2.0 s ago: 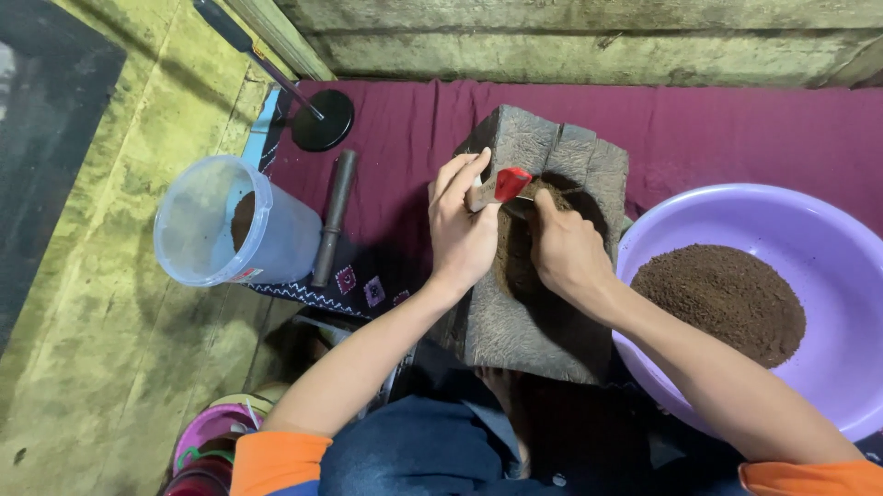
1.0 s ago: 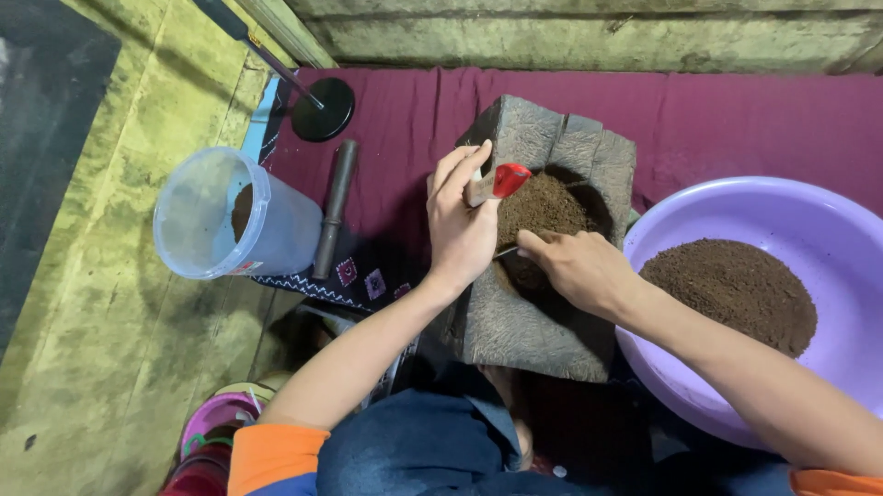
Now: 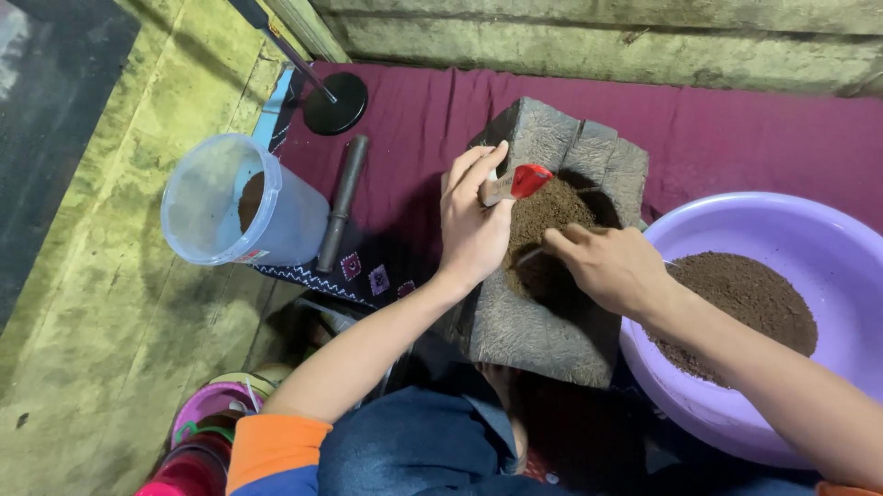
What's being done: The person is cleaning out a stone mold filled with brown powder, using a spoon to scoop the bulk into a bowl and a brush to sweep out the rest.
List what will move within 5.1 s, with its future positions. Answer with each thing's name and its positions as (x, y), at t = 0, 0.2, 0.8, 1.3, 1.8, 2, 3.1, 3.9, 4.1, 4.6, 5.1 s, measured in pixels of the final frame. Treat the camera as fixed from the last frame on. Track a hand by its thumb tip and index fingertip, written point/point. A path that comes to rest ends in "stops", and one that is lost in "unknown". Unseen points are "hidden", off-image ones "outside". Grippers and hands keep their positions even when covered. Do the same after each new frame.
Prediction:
metal spoon: (538, 252) (526, 218) (537, 202) (534, 277) (530, 202) (532, 252) (536, 202) (548, 218) (556, 178) (553, 191) (551, 204)
right hand: (570, 246)/(560, 239) (542, 225)/(543, 220) (553, 215)/(556, 209) (579, 267)/(555, 262) (540, 220)/(545, 213) (563, 247)/(546, 246) (565, 214)/(558, 207) (582, 224)/(574, 206) (586, 194)/(579, 177) (575, 204)/(570, 186) (580, 212)/(576, 194)

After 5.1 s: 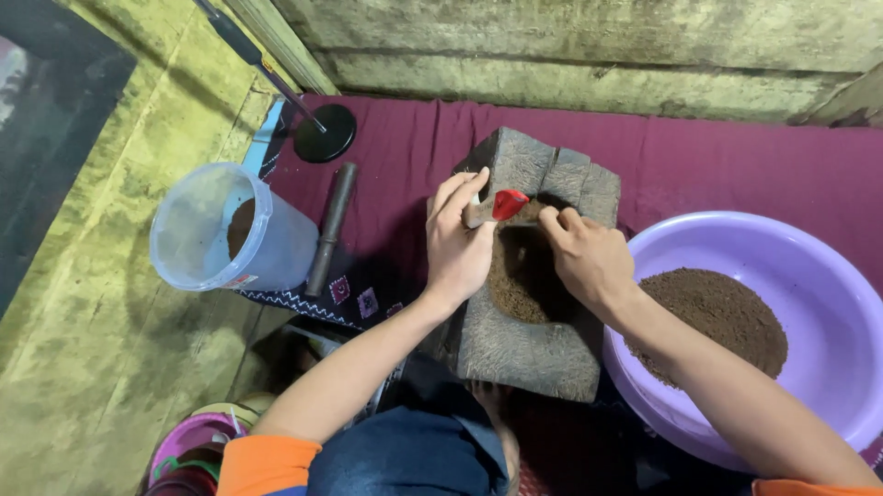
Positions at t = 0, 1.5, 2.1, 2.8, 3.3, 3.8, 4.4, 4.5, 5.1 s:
metal spoon: (533, 225) (543, 212) (554, 202) (559, 208) (557, 216) (566, 215) (541, 245) (551, 208) (535, 226)
right hand: (560, 232)/(555, 215) (576, 233)/(579, 222) (577, 223)/(579, 219) (588, 231)/(591, 217) (585, 237)/(589, 226) (595, 235)/(596, 231) (565, 261)/(563, 254) (573, 237)/(571, 226) (559, 245)/(555, 235)

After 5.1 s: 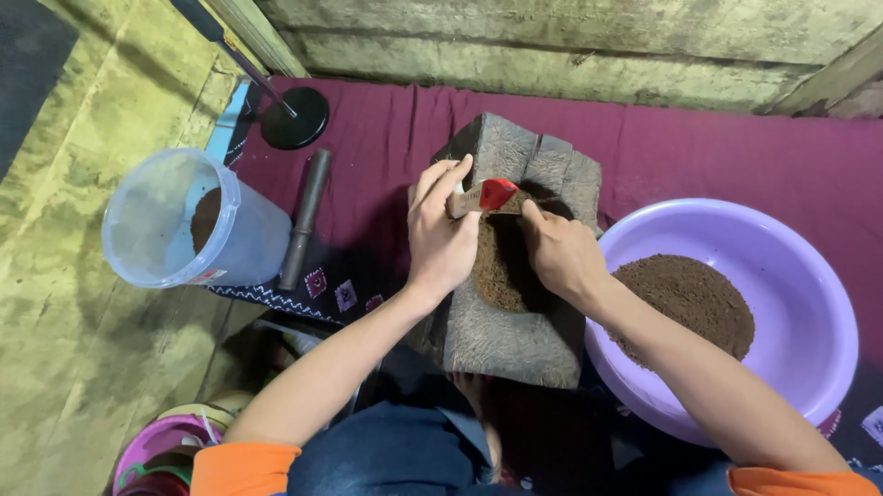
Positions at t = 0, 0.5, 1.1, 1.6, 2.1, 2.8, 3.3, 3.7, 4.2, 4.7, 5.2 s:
metal spoon: (515, 215) (522, 203) hidden hidden hidden hidden (515, 236) (509, 237) (512, 235) (510, 247) (515, 229)
right hand: (539, 233)/(535, 224) (538, 212)/(534, 198) (527, 221)/(522, 209) (542, 215)/(525, 193) (524, 205)/(514, 192) (521, 211)/(511, 198) (531, 237)/(525, 232) (539, 243)/(522, 235) (544, 242)/(528, 227) (539, 253)/(524, 242) (549, 240)/(536, 227)

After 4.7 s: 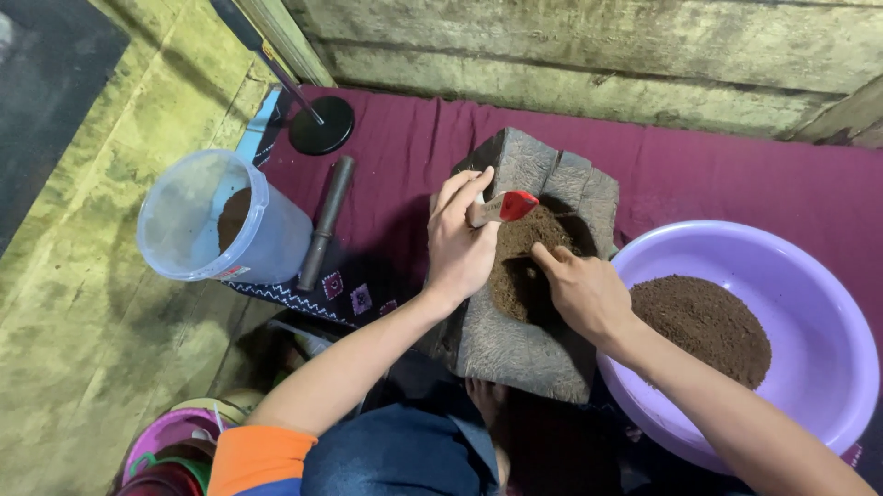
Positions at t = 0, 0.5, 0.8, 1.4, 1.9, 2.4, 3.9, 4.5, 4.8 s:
brush with red-tipped wooden handle: (494, 209) (494, 211) (493, 211) (488, 212) (496, 221) (494, 218) (490, 217) (489, 221) (479, 221)
metal spoon: (527, 259) (533, 241) (547, 210) (547, 229) hidden hidden (556, 229) (544, 258) (578, 303)
right hand: (556, 267)/(541, 254) (567, 254)/(554, 240) (581, 233)/(572, 214) (576, 241)/(568, 229) (570, 229)/(559, 214) (568, 213)/(550, 204) (583, 245)/(578, 238) (573, 275)/(563, 253) (595, 325)/(587, 291)

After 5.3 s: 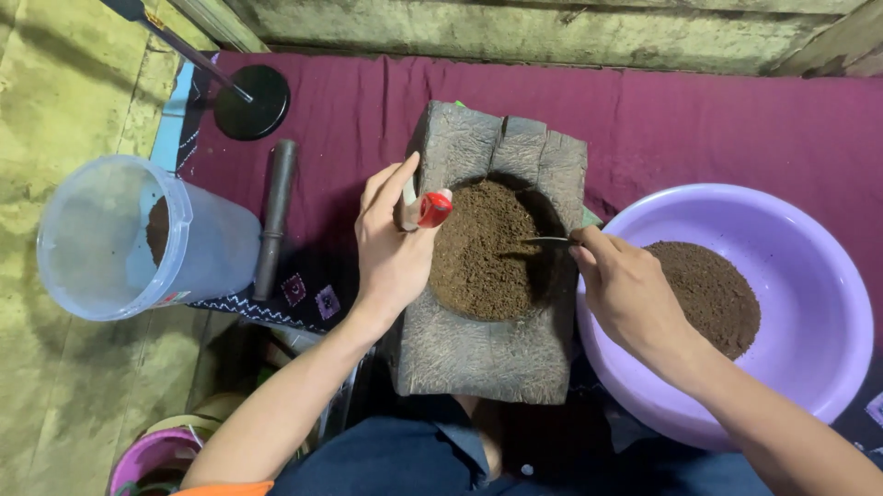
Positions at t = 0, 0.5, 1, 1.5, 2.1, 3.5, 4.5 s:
brush with red-tipped wooden handle: (417, 211) (431, 213) (433, 213) (434, 204) stops
metal spoon: (557, 241) (554, 248) (555, 252) (526, 205) (525, 234) (533, 265) (518, 220)
left hand: (451, 198)/(420, 156) (463, 209)/(422, 155) (465, 210)/(424, 156) (462, 211)/(421, 160) (456, 212)/(421, 160) stops
right hand: (578, 254)/(572, 238) (574, 264)/(566, 247) (572, 265)/(566, 256) (561, 229)/(552, 221) (562, 255)/(555, 231) (567, 282)/(568, 269) (546, 233)/(540, 223)

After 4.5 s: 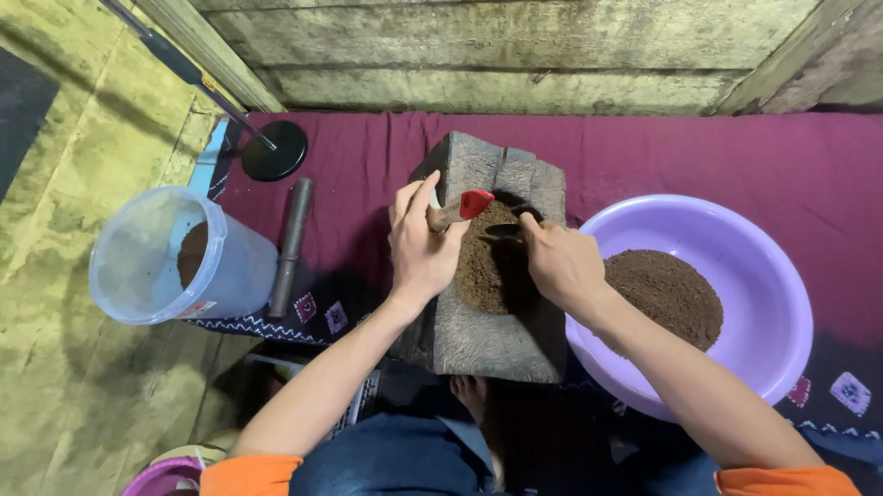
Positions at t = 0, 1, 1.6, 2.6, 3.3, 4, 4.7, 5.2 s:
metal spoon: (516, 229) (510, 234) (528, 253) (554, 234) (549, 238) (554, 257) (679, 267) (710, 298)
right hand: (541, 238)/(534, 232) (530, 245)/(527, 238) (561, 263)/(545, 254) (567, 218)/(564, 208) (546, 225)/(555, 239) (563, 246)/(560, 246) (713, 255)/(707, 250) (728, 313)/(737, 306)

